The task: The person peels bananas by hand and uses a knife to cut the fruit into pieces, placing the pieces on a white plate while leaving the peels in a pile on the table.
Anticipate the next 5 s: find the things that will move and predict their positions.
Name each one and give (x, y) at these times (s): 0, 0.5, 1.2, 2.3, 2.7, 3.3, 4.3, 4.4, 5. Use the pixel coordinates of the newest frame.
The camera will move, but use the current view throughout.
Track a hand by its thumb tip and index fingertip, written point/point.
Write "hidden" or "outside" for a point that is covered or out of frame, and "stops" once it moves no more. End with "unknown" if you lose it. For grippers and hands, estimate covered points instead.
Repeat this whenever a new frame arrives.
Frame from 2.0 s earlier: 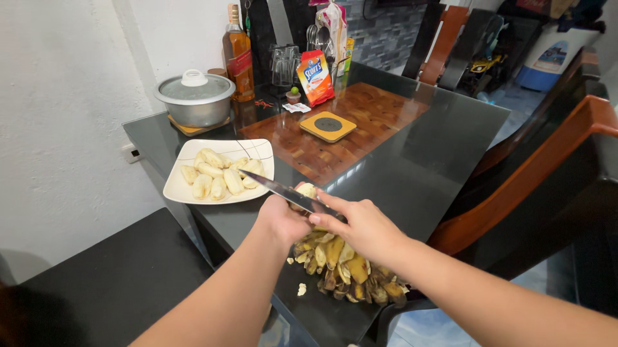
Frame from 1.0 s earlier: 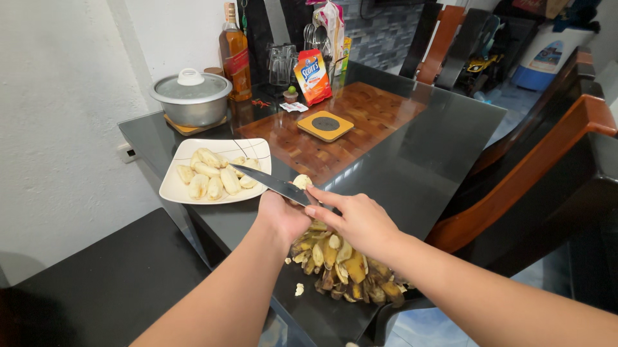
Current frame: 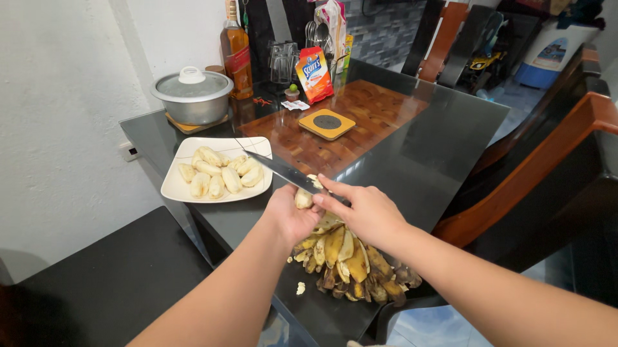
black-handled kitchen knife: (313, 187) (311, 184) (307, 196) (301, 192) (313, 184) (308, 206) (304, 200) (301, 197) (320, 189)
peeled banana: (306, 194) (305, 196) (301, 196) (300, 191) (299, 194) (295, 192) (295, 192) (292, 191) (294, 184)
left hand: (302, 181)/(312, 176) (299, 184)/(311, 179) (294, 185)/(305, 179) (292, 185)/(301, 176) (295, 177)/(305, 173) (284, 183)/(289, 181) (285, 179)/(292, 176) (284, 179)/(292, 178) (289, 177)/(301, 168)
right hand: (318, 200)/(320, 179) (314, 194)/(316, 174) (311, 208)/(309, 185) (306, 205)/(304, 187) (313, 200)/(311, 171) (315, 219)/(311, 195) (307, 211)/(302, 184) (305, 207)/(302, 185) (322, 196)/(323, 180)

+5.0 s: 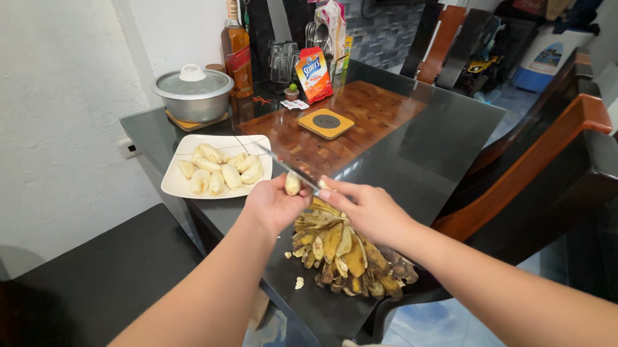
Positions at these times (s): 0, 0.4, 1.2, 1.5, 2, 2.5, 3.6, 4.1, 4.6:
black-handled kitchen knife: (318, 188) (308, 192) (322, 174) (307, 183) (322, 180) (332, 209) (304, 201) stops
peeled banana: (293, 183) (295, 178) (298, 187) (299, 188) (303, 192) (285, 200) (292, 189) (293, 192) (291, 186)
left hand: (287, 176)/(299, 168) (287, 167)/(301, 163) (287, 170)/(310, 173) (296, 172)/(310, 169) (305, 174)/(313, 180) (278, 190)/(289, 183) (275, 178)/(288, 170) (290, 175)/(297, 174) (275, 177)/(285, 168)
right hand: (320, 194)/(321, 179) (312, 204)/(309, 180) (329, 181)/(326, 169) (314, 196)/(313, 174) (316, 169)/(314, 195) (334, 194)/(324, 193) (310, 212)/(310, 189) (306, 203)/(310, 184) (311, 206)/(310, 189)

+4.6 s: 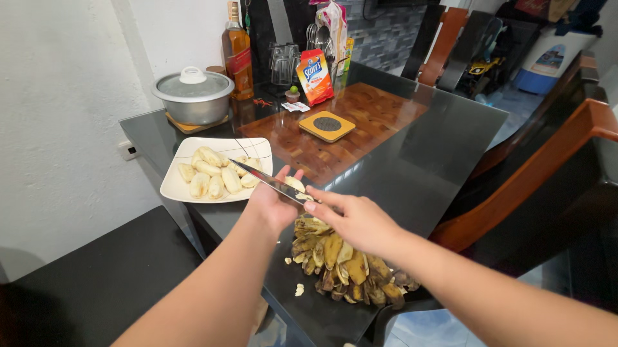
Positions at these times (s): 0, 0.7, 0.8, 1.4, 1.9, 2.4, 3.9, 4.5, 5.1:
black-handled kitchen knife: (304, 200) (304, 197) (304, 196) (333, 195) (306, 186) (307, 185) (330, 182) (305, 183) (331, 192)
left hand: (276, 180)/(287, 170) (279, 178)/(286, 169) (280, 177)/(285, 168) (279, 174)/(293, 169) (291, 178)/(302, 167) (295, 177)/(306, 163) (295, 173)/(308, 166) (293, 170)/(306, 164) (279, 180)/(297, 174)
right hand: (312, 210)/(312, 192) (306, 202)/(304, 187) (305, 201)/(303, 186) (323, 186)/(315, 179) (303, 192)/(299, 174) (314, 194)/(308, 178) (326, 168)/(317, 182) (306, 191)/(306, 175) (325, 184)/(322, 169)

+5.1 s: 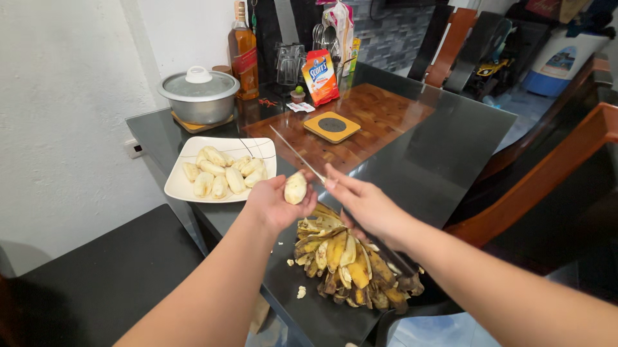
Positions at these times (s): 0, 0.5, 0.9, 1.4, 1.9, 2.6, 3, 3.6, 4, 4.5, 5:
black-handled kitchen knife: (336, 194) (311, 197) (309, 199) (304, 190) (313, 193) (303, 188) (335, 189) (308, 193) (304, 185) (306, 189) (311, 177)
left hand: (283, 180)/(302, 174) (284, 183)/(297, 176) (288, 180)/(304, 175) (293, 177)/(305, 168) (285, 178)/(297, 168) (297, 176)/(305, 170) (293, 174)/(310, 167) (288, 170)/(296, 165) (296, 171)/(303, 168) (290, 170)/(305, 165) (300, 171)/(312, 164)
right hand: (330, 185)/(327, 170) (314, 207)/(310, 186) (310, 208)/(305, 188) (305, 194)/(303, 183) (314, 193)/(308, 183) (293, 185)/(295, 169) (332, 162)/(327, 193) (309, 201)/(307, 185) (303, 196)/(303, 180) (309, 198)/(308, 181) (304, 176)/(308, 160)

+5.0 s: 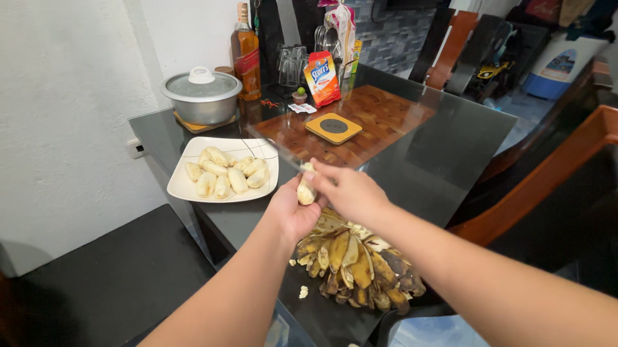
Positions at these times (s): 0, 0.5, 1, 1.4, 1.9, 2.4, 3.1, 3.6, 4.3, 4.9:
black-handled kitchen knife: (314, 177) (343, 214) (340, 221) (333, 224) (328, 218) (330, 221) (333, 226) (330, 223) (321, 220) (336, 201)
peeled banana: (306, 186) (280, 193) (289, 217) (294, 219) (285, 221) (285, 220) (289, 222) (284, 220) (277, 219) (283, 199)
left hand: (302, 171)/(314, 164) (272, 183)/(288, 184) (290, 180)/(298, 207) (299, 198)/(308, 209) (290, 197)/(299, 212) (291, 195)/(302, 211) (292, 197)/(305, 207) (291, 196)/(300, 214) (284, 195)/(292, 212) (264, 170)/(296, 183)
right hand: (306, 176)/(310, 160) (337, 198)/(329, 194) (339, 210)/(325, 193) (332, 212)/(330, 228) (338, 211)/(341, 209) (325, 197)/(331, 198) (327, 201)/(331, 196) (343, 198)/(340, 206) (337, 211)/(339, 203) (341, 221)/(333, 194)

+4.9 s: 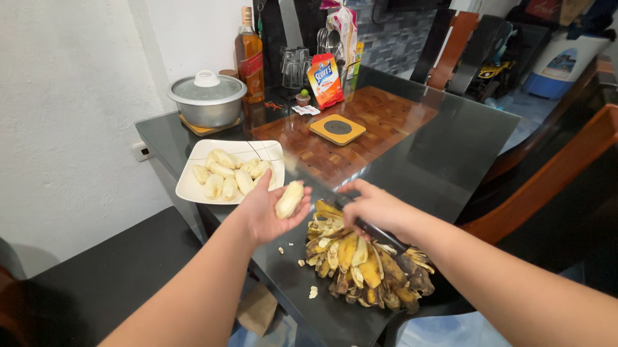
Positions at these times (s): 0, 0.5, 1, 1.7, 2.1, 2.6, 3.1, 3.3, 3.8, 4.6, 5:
black-handled kitchen knife: (342, 201) (347, 196) (340, 182) (368, 193) (374, 205) (362, 192) (345, 183) (342, 181) (350, 178) (359, 166) (341, 175)
peeled banana: (289, 200) (284, 201) (220, 159) (226, 156) stops
unpeeled yellow banana: (328, 209) (328, 209) (328, 209) (328, 209) (338, 191) (346, 191) (346, 191) (345, 189) (349, 190) (331, 197) (332, 197)
left hand: (269, 171)/(301, 184) (282, 198)/(280, 176) (247, 160)/(237, 147) (343, 207)/(316, 217) (358, 209)/(330, 198) (356, 203)/(343, 195) (358, 201)/(342, 191) (358, 203)/(340, 192) (360, 205)/(340, 191) (341, 209)/(323, 194) (345, 213)/(328, 193)
right hand: (347, 221)/(339, 195) (355, 207)/(343, 192) (347, 195)/(337, 180) (359, 192)/(361, 199) (363, 215)/(363, 206) (361, 198)/(369, 187) (339, 180)/(344, 183) (336, 178)/(350, 194) (348, 169)/(351, 192) (352, 197)/(347, 156) (345, 206)/(333, 155)

